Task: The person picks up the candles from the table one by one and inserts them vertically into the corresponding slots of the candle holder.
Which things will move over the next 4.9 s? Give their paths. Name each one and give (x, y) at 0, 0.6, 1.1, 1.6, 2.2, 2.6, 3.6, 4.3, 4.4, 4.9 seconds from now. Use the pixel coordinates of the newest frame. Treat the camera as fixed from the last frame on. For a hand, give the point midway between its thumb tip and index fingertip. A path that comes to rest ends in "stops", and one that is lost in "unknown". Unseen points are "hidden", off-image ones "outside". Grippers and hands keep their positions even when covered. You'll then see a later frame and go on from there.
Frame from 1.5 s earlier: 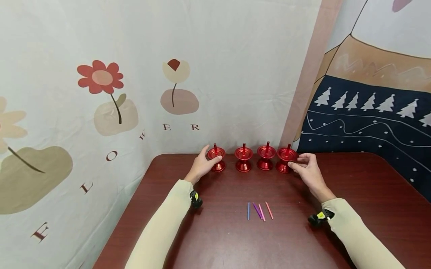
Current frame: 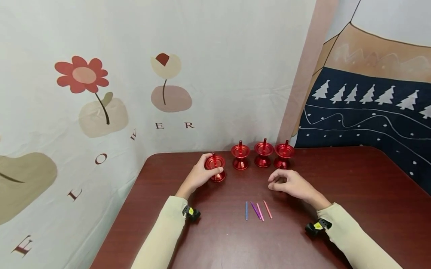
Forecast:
red metal candle holder: (215, 168) (220, 171) (225, 175) (228, 179) (228, 181) (223, 181) (218, 179) stops
thin red candle: (268, 209) (268, 209) (268, 209) (268, 208) (267, 206) (266, 201) (263, 189) (249, 184) (246, 181) (231, 169)
left hand: (211, 161) (216, 166) (222, 171) (225, 176) (225, 177) (221, 177) (216, 176) stops
right hand: (264, 185) (260, 199) (263, 209) (264, 211) (267, 211) (265, 207) (258, 193) (242, 187) (240, 185) (225, 172)

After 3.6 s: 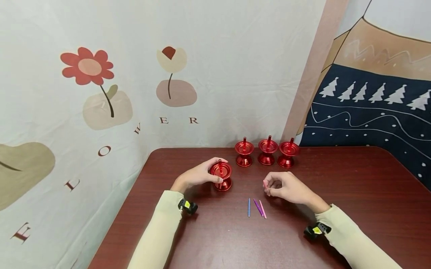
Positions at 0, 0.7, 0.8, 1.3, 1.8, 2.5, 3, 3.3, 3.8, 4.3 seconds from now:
thin red candle: (266, 187) (252, 181) (249, 178) (234, 165) (224, 155) (219, 155) stops
right hand: (261, 190) (246, 184) (243, 182) (228, 169) (218, 156) (213, 156) stops

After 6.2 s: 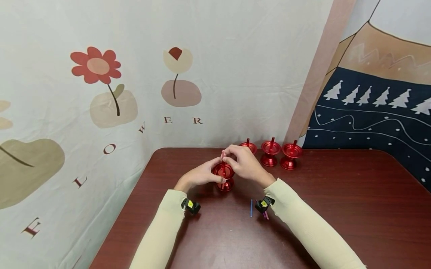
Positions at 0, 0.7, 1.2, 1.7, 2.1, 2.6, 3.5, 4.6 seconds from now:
left hand: (222, 172) (218, 170) (216, 162) (216, 137) (242, 154) (246, 157) (240, 148) (240, 148)
right hand: (217, 159) (233, 164) (252, 179) (261, 190) (261, 201) (259, 204) (264, 213) (264, 214)

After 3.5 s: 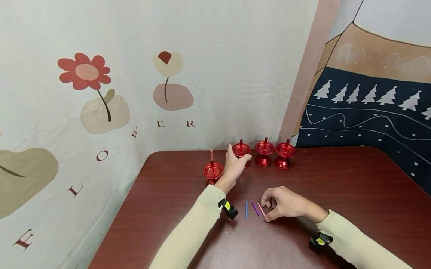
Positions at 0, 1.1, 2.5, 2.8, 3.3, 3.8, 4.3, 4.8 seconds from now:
red metal candle holder: (242, 153) (241, 153) (242, 161) (242, 164) (243, 169) stops
thin pink candle: (262, 211) (260, 209) (259, 206) (257, 203) (256, 188) (253, 169) (254, 152) (249, 152)
left hand: (234, 149) (234, 149) (236, 156) (237, 158) (238, 163) (238, 165) stops
right hand: (259, 214) (259, 214) (260, 211) (259, 209) (255, 193) (250, 175) (246, 159) (242, 155)

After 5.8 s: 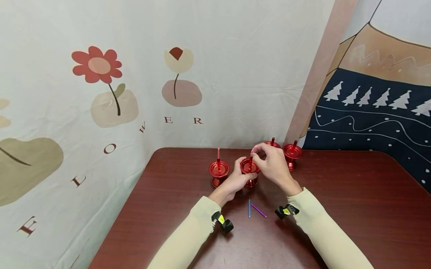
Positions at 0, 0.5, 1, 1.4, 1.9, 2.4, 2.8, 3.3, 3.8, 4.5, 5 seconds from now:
red metal candle holder: (272, 143) (272, 143) (272, 143) (272, 143) (272, 143) (272, 143) (268, 152) (272, 153) (271, 156) (272, 161) (270, 164)
left hand: (246, 166) (246, 166) (246, 166) (245, 166) (245, 166) (244, 165) (241, 166) (241, 170) (242, 174) (241, 187) (245, 207)
right hand: (247, 153) (246, 153) (246, 155) (246, 155) (263, 149) (272, 148) (267, 148) (265, 148) (265, 149) (265, 153) (264, 156)

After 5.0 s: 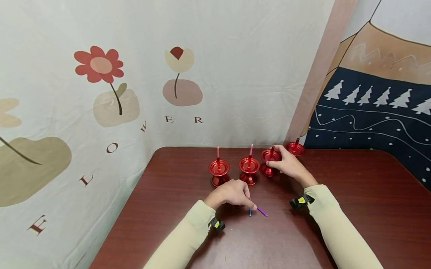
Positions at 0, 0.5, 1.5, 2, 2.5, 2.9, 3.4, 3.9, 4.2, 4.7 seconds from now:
red metal candle holder: (270, 161) (271, 161) (270, 162) (270, 164) (271, 165) (273, 168) (276, 171) stops
thin blue candle: (251, 209) (251, 205) (258, 208) (257, 208) (260, 195) (264, 185) (266, 172) (272, 156) (275, 150) (278, 147)
left hand: (246, 206) (245, 208) (246, 210) (245, 210) (249, 199) (255, 190) (262, 179) (269, 162) (272, 153) (274, 149)
right hand: (264, 155) (263, 155) (264, 156) (265, 158) (266, 160) (267, 163) stops

